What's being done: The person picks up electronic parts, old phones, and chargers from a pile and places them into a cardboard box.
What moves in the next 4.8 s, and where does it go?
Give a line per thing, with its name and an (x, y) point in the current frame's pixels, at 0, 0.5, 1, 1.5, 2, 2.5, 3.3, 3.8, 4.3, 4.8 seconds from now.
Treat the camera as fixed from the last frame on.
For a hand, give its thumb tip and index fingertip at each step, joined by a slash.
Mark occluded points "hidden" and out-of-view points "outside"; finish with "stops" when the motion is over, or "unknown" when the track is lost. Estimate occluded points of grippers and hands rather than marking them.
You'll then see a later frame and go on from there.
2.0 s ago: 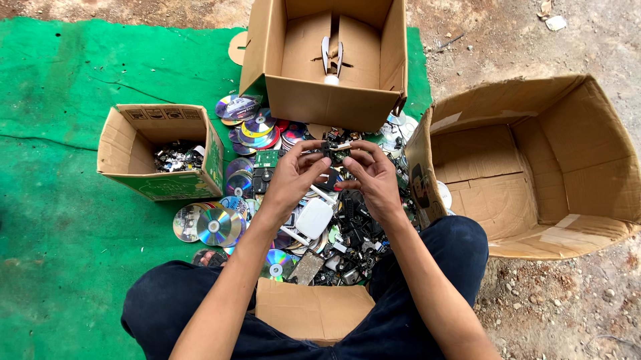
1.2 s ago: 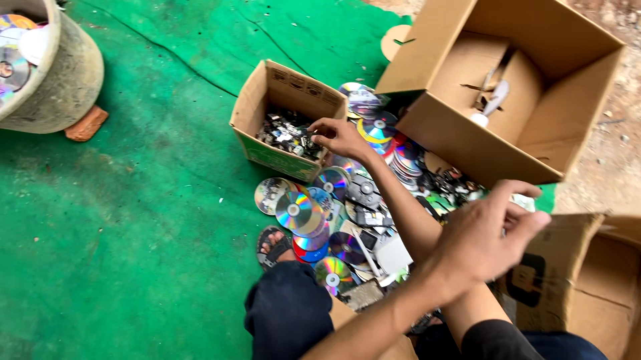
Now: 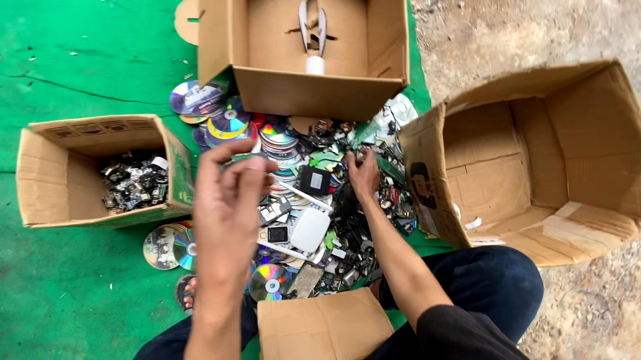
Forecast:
small green-edged circuit board: hidden (347, 154) (349, 161) (356, 191) (367, 196) (367, 200) (160, 185) (113, 170) hidden hidden
left hand: (261, 164)/(253, 147) (274, 158)/(265, 141) (309, 172)/(299, 159) (346, 195)/(341, 182) (354, 208)/(356, 182) (358, 215)/(358, 188) (316, 202)/(313, 180) (276, 183)/(284, 167) (258, 185)/(260, 167) (233, 163)/(232, 148)
right hand: (350, 152)/(359, 151) (339, 156)/(349, 154) (358, 159)/(357, 155) (371, 189)/(365, 188) (386, 195)/(376, 183) (380, 201)/(374, 179) (161, 179)/(163, 175) (114, 168)/(106, 165) (312, 175)/(316, 171) (330, 171)/(333, 167)

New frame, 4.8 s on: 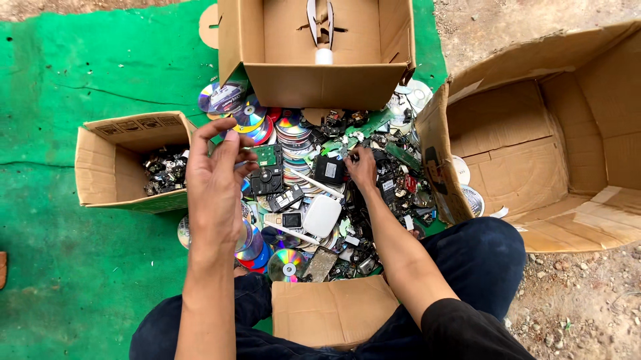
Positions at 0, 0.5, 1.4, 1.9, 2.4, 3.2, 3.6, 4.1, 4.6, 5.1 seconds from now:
black electronic part with blue-tipped ribbon cable: (353, 157) (336, 143) (339, 167) (339, 168) (339, 175) (338, 178) (334, 161) (335, 164) (218, 171) (151, 175)
left hand: (233, 136)/(233, 124) (249, 137)/(248, 127) (328, 177)/(318, 166) (332, 178)/(319, 167) (328, 172)/(318, 167) (329, 176)/(320, 172) (325, 176)/(316, 157) (321, 173)/(317, 152) (282, 158)/(276, 149) (231, 172)/(244, 160)
right hand: (347, 159)/(351, 154) (342, 150)/(349, 141) (358, 156)/(347, 155) (357, 155)/(351, 163) (350, 165)/(348, 165) (347, 165)/(345, 171) (353, 160)/(348, 168) (350, 169)/(348, 152) (301, 173)/(301, 162) (154, 164)/(154, 166)

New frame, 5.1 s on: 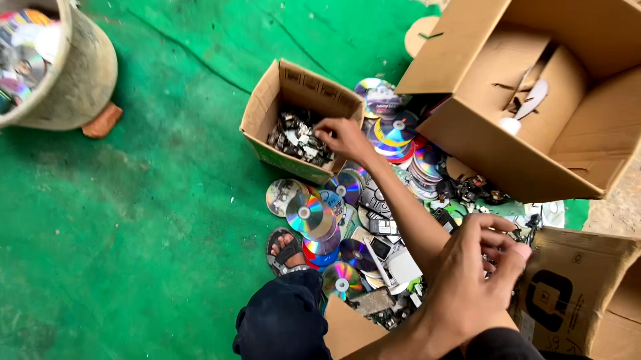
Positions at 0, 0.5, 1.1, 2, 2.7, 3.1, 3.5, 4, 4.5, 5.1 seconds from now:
small black and green optical drive part: hidden hidden hidden (467, 208) (543, 279) (542, 270) (561, 280) (562, 278) (558, 278) (387, 184)
left hand: (522, 245)/(508, 227) (518, 238)/(507, 223) (501, 218)/(485, 202) (507, 203)/(488, 185) (533, 271)/(520, 253) (536, 269)/(521, 257) (552, 284)/(552, 267) (552, 282)/(550, 258) (549, 284)/(543, 264) (521, 249)/(507, 232)
right hand: (319, 128)/(316, 127) (385, 172)/(385, 165) (480, 247)/(479, 245) (466, 203)/(479, 198) (541, 302)/(562, 270) (565, 292)/(553, 268) (581, 293)/(572, 269) (569, 295)/(574, 279) (570, 291)/(572, 272) (395, 182)/(397, 175)

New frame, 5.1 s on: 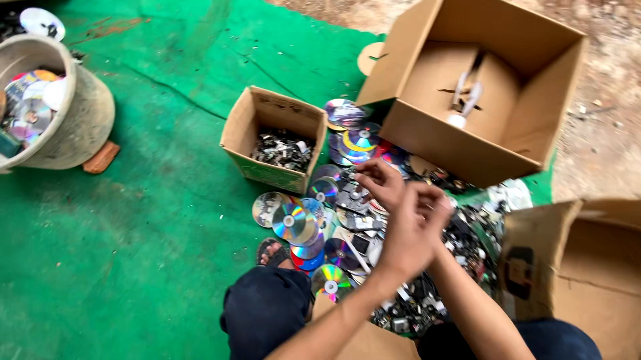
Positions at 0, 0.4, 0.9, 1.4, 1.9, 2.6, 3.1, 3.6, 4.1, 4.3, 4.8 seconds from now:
small black and green optical drive part: (350, 176) (276, 148) hidden hidden hidden hidden hidden hidden hidden hidden hidden
small round motor with orange circuit board: hidden hidden hidden hidden (457, 194) (470, 205) (478, 238) (480, 228) (479, 229) (480, 232) (485, 231)
left hand: (448, 201)/(438, 192) (434, 201)/(440, 205) (437, 188)/(436, 185) (433, 180)/(424, 172) (422, 173)/(413, 166) (448, 201)/(438, 193) (476, 237)/(467, 226) (475, 238)/(474, 218) (475, 236)/(481, 217) (472, 228)/(474, 216) (477, 233)/(474, 216)
right hand: (355, 172)/(357, 167) (281, 146)/(279, 141) (359, 190)/(358, 185) (447, 219)/(448, 216) (454, 197)/(457, 195) (486, 207)/(478, 211) (495, 236)/(486, 240) (501, 236)/(488, 228) (505, 238)/(487, 227) (497, 243)/(491, 230) (484, 250)/(501, 225)

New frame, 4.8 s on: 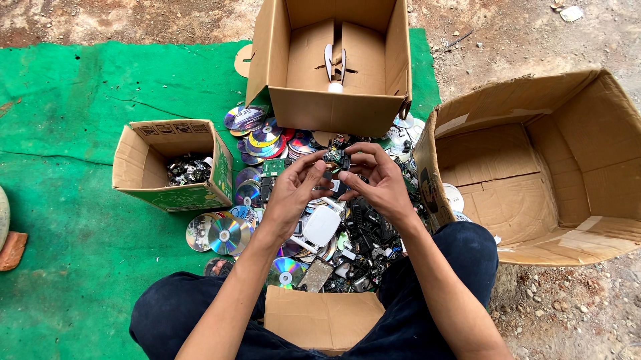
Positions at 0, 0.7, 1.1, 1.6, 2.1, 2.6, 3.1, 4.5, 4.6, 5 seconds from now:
small round motor with orange circuit board: (335, 158) (323, 151) (265, 136) (175, 154) hidden hidden hidden hidden hidden hidden
black and silver laser pickup with yellow patch: (341, 146) (341, 146) (341, 146) (341, 146) (341, 146) (341, 146) (337, 147) (340, 166) stops
left hand: (322, 161)/(328, 151) (320, 168)/(312, 154) (274, 161)/(268, 165) (260, 147)/(262, 152) (269, 149)/(269, 151) (272, 151)/(264, 148) (275, 146)/(266, 144) (331, 173)/(331, 159) stops
right hand: (342, 174)/(348, 149) (341, 152)/(339, 151) (274, 123)/(273, 123) (173, 146)/(179, 149) (255, 148)/(255, 146) (357, 162)/(361, 158) (334, 157)/(330, 145) (352, 178)/(354, 162) stops

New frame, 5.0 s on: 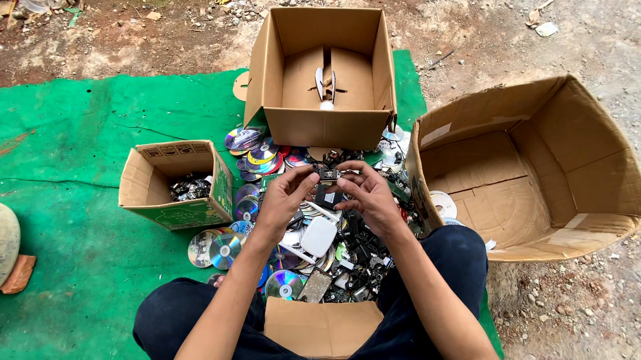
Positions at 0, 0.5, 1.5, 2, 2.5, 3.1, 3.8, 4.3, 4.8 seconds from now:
black and silver laser pickup with yellow patch: (327, 173) (328, 175) (328, 173) (327, 175) (321, 175) (199, 177) hidden hidden hidden
left hand: (316, 175)/(318, 166) (315, 176)/(317, 167) (318, 177)/(318, 164) (311, 173)/(316, 160) (309, 176)/(309, 165) (270, 169)/(269, 167) (264, 164)/(270, 168) (263, 154)/(251, 149) (263, 152)/(251, 148)
right hand: (339, 181)/(340, 166) (341, 179)/(339, 170) (340, 178)/(339, 166) (340, 179)/(340, 165) (332, 178)/(331, 166) (200, 169)/(201, 167) (216, 182)/(213, 178) (341, 184)/(340, 181) (332, 167)/(338, 161)

